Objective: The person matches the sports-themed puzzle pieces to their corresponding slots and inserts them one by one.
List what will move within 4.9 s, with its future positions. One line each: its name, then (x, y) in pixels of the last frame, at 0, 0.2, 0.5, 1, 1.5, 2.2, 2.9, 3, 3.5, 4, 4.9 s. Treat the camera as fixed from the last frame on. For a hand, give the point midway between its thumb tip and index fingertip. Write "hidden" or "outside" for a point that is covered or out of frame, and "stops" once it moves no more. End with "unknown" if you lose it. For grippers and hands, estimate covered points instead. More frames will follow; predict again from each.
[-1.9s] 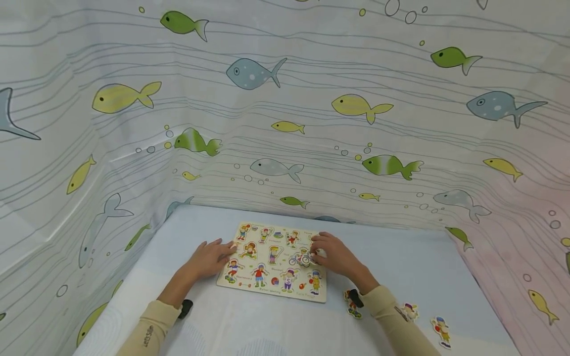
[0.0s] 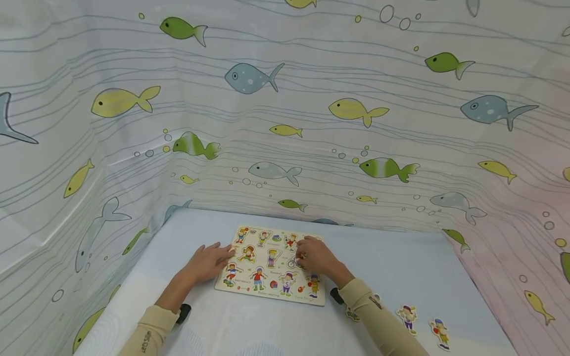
right hand: (291, 263) (292, 263) (291, 263) (293, 261) (299, 262) (311, 266) (323, 281) (325, 284) (334, 295) (340, 304) (345, 308)

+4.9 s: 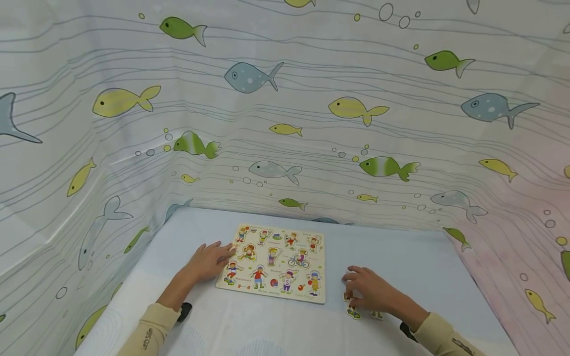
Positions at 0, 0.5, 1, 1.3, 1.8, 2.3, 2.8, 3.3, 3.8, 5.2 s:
skateboarder puzzle piece: (353, 305) (352, 304) (341, 300) (333, 293) (317, 285) (303, 278) (290, 273) (273, 273) (257, 275) (234, 275)
right hand: (345, 306) (344, 306) (335, 299) (326, 293) (310, 284) (296, 277) (284, 271) (266, 273) (249, 270) (227, 274)

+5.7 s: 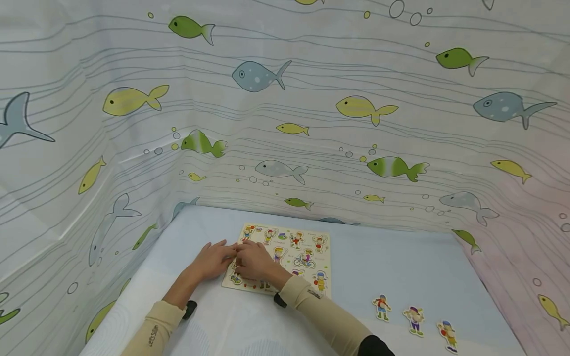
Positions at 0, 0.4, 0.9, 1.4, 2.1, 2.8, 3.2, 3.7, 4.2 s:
right hand: (231, 272) (229, 273) (230, 271) (236, 266) (254, 270) (270, 272) (282, 274) (297, 278) (313, 277)

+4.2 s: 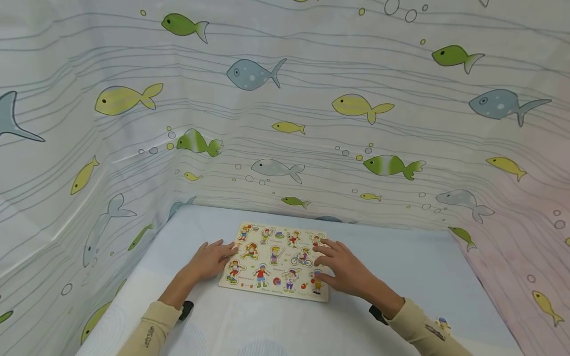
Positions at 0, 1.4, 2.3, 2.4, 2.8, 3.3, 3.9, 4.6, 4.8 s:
red-shirted roller skater puzzle piece: (378, 305) (378, 305) (378, 305) (378, 305) (378, 305) (375, 300) (368, 290) (346, 280) (337, 277)
right hand: (310, 276) (361, 296) (375, 306) (375, 306) (375, 308) (373, 302) (365, 293) (342, 282) (334, 280)

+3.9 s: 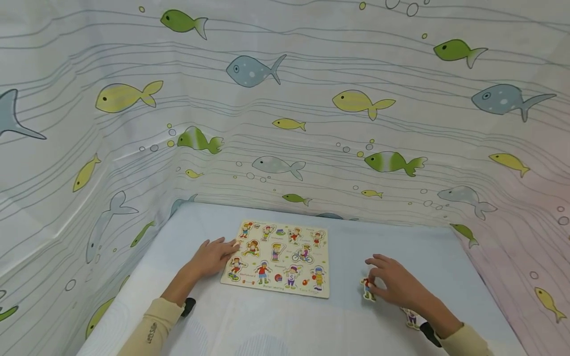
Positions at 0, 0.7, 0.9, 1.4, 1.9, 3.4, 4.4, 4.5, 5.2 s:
red-shirted roller skater puzzle piece: (369, 287) (346, 277) (337, 274) (319, 273) (300, 272) (270, 270) (264, 272) stops
right hand: (366, 290) (343, 279) (335, 277) (315, 276) (296, 274) (265, 267) (260, 273) stops

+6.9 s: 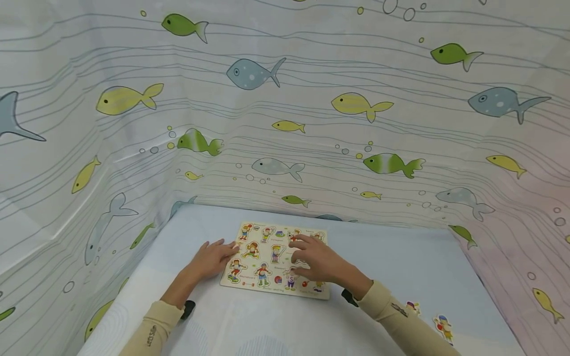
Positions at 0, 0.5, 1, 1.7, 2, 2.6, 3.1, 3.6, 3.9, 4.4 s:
right hand: (288, 271) (311, 270) (334, 273) (363, 282) (372, 289) (393, 304) (406, 313) stops

